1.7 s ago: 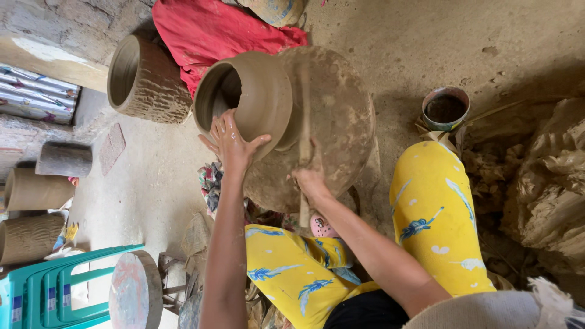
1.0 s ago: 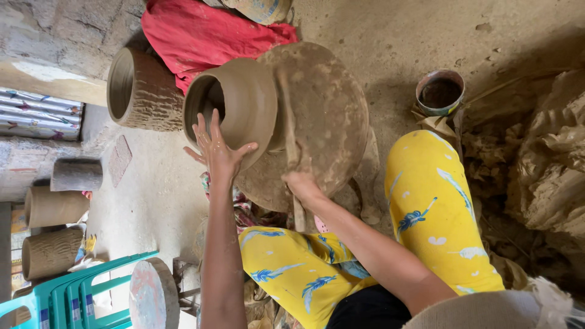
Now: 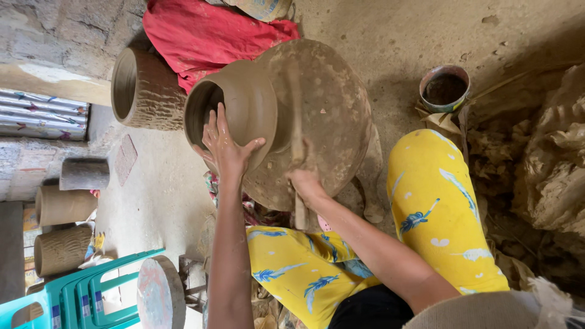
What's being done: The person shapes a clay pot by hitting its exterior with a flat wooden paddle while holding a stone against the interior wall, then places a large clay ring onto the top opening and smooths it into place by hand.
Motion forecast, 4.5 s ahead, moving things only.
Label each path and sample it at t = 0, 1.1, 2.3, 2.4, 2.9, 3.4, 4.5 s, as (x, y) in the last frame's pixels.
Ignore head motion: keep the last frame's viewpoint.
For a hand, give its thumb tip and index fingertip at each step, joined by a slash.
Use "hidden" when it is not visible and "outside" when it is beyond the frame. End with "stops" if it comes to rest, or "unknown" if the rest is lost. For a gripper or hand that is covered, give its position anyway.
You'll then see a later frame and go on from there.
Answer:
flat wooden paddle: (297, 142) (305, 149) (316, 146) (316, 147) (299, 149) (328, 131) (285, 145)
left hand: (266, 143)/(218, 104) (273, 137)/(222, 99) (276, 131)/(227, 100) (277, 125)/(227, 98) (252, 162)/(220, 128) (260, 139)/(229, 118) (263, 146)/(223, 113)
right hand: (286, 177)/(288, 176) (290, 181)/(289, 183) (295, 182)/(296, 180) (296, 181)/(299, 174) (298, 177)/(301, 166) (305, 167)/(318, 139) (293, 179)/(301, 142)

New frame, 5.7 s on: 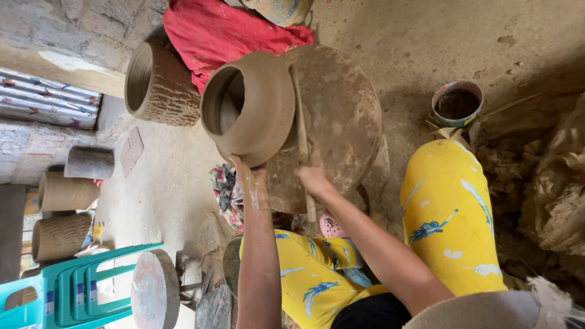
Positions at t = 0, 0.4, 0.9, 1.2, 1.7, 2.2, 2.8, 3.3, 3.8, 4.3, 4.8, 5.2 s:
wet clay pot: (249, 108) (249, 106) (250, 106) (247, 110) (251, 110) (250, 114) (259, 107) (263, 115) (263, 121) (243, 125) (230, 135) (212, 179)
flat wooden paddle: (303, 142) (315, 134) (342, 129) (322, 132) (335, 138) (307, 145) (326, 139) (293, 173) (307, 152) (316, 153) (287, 129) (249, 157)
round pottery wheel: (311, 128) (311, 126) (314, 124) (312, 126) (315, 124) (313, 127) (326, 116) (332, 116) (334, 120) (314, 129) (272, 163) (248, 205)
left hand: (229, 154)/(238, 146) (230, 156)/(241, 149) (242, 156)/(245, 152) (254, 158)/(253, 153) (230, 159)/(239, 153) (252, 161)/(251, 156) (250, 155)/(240, 145) (277, 131)/(266, 107) (275, 118)/(246, 93) (193, 164)/(193, 164) (220, 187)/(223, 182) (239, 210)/(247, 207)
right hand: (303, 171)/(309, 158) (309, 158)/(309, 154) (308, 165)/(312, 161) (307, 165)/(324, 137) (311, 174)/(325, 150) (301, 178)/(315, 146) (302, 168)/(304, 174) (293, 191)/(296, 177) (300, 187)/(314, 158) (301, 187)/(313, 169) (297, 184)/(302, 141) (278, 210)/(266, 168)

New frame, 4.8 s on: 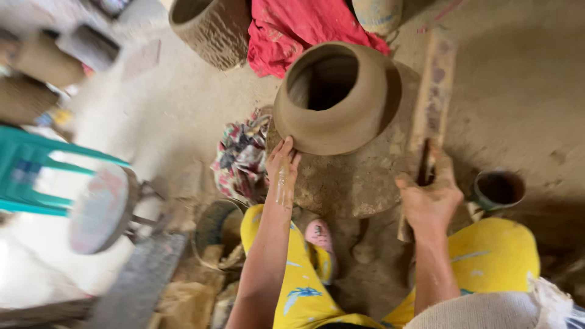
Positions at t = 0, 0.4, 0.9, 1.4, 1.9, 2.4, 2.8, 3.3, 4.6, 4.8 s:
wet clay pot: (334, 99) (303, 128) (311, 128) (318, 130) (321, 124) (321, 124) (321, 124) (321, 124) (317, 132) (316, 134)
flat wooden paddle: (428, 128) (401, 133) (418, 159) (409, 165) (410, 142) (395, 158) (387, 150) (403, 145) (400, 149) (406, 135)
round pottery wheel: (346, 144) (307, 168) (308, 170) (313, 174) (323, 170) (327, 167) (327, 167) (327, 167) (323, 168) (322, 169)
left hand: (286, 138)/(287, 134) (297, 168)/(300, 170) (308, 169)/(315, 167) (317, 166)/(322, 167) (326, 169)/(331, 169) (307, 170)/(312, 165) (305, 170)/(309, 165) (308, 170)/(312, 165) (343, 179)/(347, 182) (338, 174)/(342, 178)
right hand: (403, 178)/(432, 145) (388, 191)/(408, 150) (403, 210)/(431, 173) (400, 201)/(422, 166) (391, 186)/(414, 145) (393, 188)/(411, 147) (388, 183)/(405, 143) (400, 179)/(415, 137) (393, 185)/(407, 143) (405, 170)/(416, 128)

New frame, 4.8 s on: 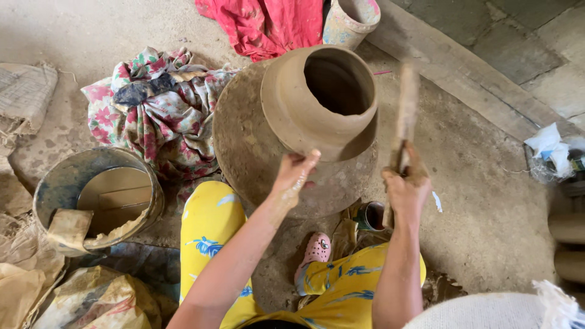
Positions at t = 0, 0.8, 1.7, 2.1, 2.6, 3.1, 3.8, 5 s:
wet clay pot: (319, 102) (318, 103) (329, 102) (329, 101) (326, 97) (330, 101) (328, 100) (330, 72)
flat wooden paddle: (400, 144) (408, 140) (383, 148) (387, 147) (401, 142) (409, 153) (419, 146) (453, 124)
round pottery wheel: (294, 138) (291, 135) (297, 133) (296, 133) (292, 131) (296, 134) (293, 137) (298, 121)
left hand: (316, 150)/(306, 154) (309, 153)/(303, 162) (300, 147)/(297, 151) (319, 153)/(315, 158) (296, 142)/(295, 145) (326, 154)/(325, 158) (293, 136)/(292, 139) (282, 83)/(268, 82)
right hand: (387, 172)/(409, 142) (382, 174)/(410, 146) (375, 177)/(394, 151) (373, 180)/(392, 151) (381, 172)/(406, 148) (382, 181)/(411, 157) (385, 175)/(412, 153) (461, 151)/(467, 108)

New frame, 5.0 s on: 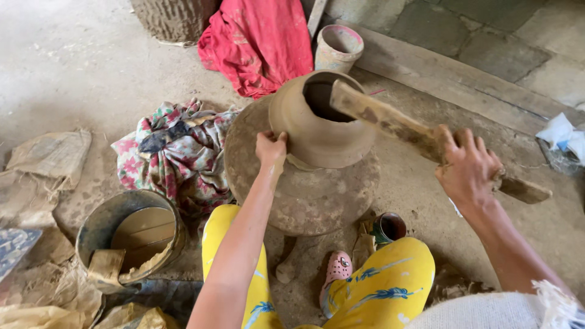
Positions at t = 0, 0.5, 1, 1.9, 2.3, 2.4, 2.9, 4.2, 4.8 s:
wet clay pot: (323, 120) (317, 122) (314, 136) stops
flat wooden paddle: (434, 144) (433, 138) (427, 134) (433, 138) (431, 156) (434, 149) (439, 163) (462, 158) (455, 166)
round pottery wheel: (303, 163) (301, 168) (292, 172) stops
left hand: (284, 134)/(273, 135) (296, 152)/(295, 158) (343, 208)/(340, 208) (354, 260)/(349, 250) (358, 257)/(353, 247) (358, 257)/(353, 247) (361, 258)/(356, 249) (361, 260)/(356, 250) (362, 255)/(358, 243)
right hand: (447, 165)/(441, 130) (448, 160)/(439, 127) (448, 162)/(446, 137) (458, 177)/(463, 138) (459, 184)/(461, 147) (458, 186)/(466, 151) (467, 201)/(481, 158) (483, 199)/(500, 169) (475, 203)/(488, 173)

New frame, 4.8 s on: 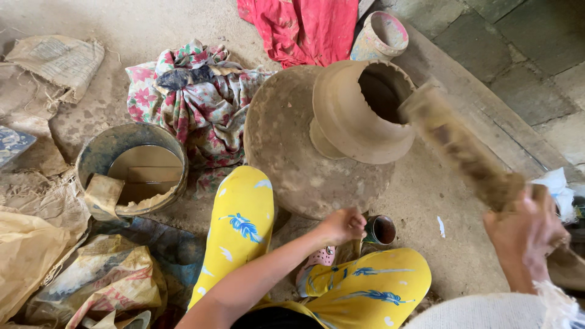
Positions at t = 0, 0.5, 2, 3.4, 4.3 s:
wet clay pot: (364, 111) (364, 111) (364, 111) (332, 94) (326, 92)
flat wooden paddle: (484, 174) (473, 157) (362, 184) (430, 126) (431, 125)
round dark stone: (163, 247) hidden (195, 162) (363, 77) (355, 73)
round pottery wheel: (319, 143) (319, 143) (319, 143) (327, 123) (323, 120)
left hand: (365, 238)/(363, 227) (175, 202)/(172, 198) (195, 151)/(202, 137) (368, 54)/(366, 70) (355, 54)/(359, 68)
right hand: (493, 214)/(518, 188) (479, 197)/(500, 164) (343, 195)/(363, 193) (409, 154)/(434, 111) (412, 154)/(435, 109)

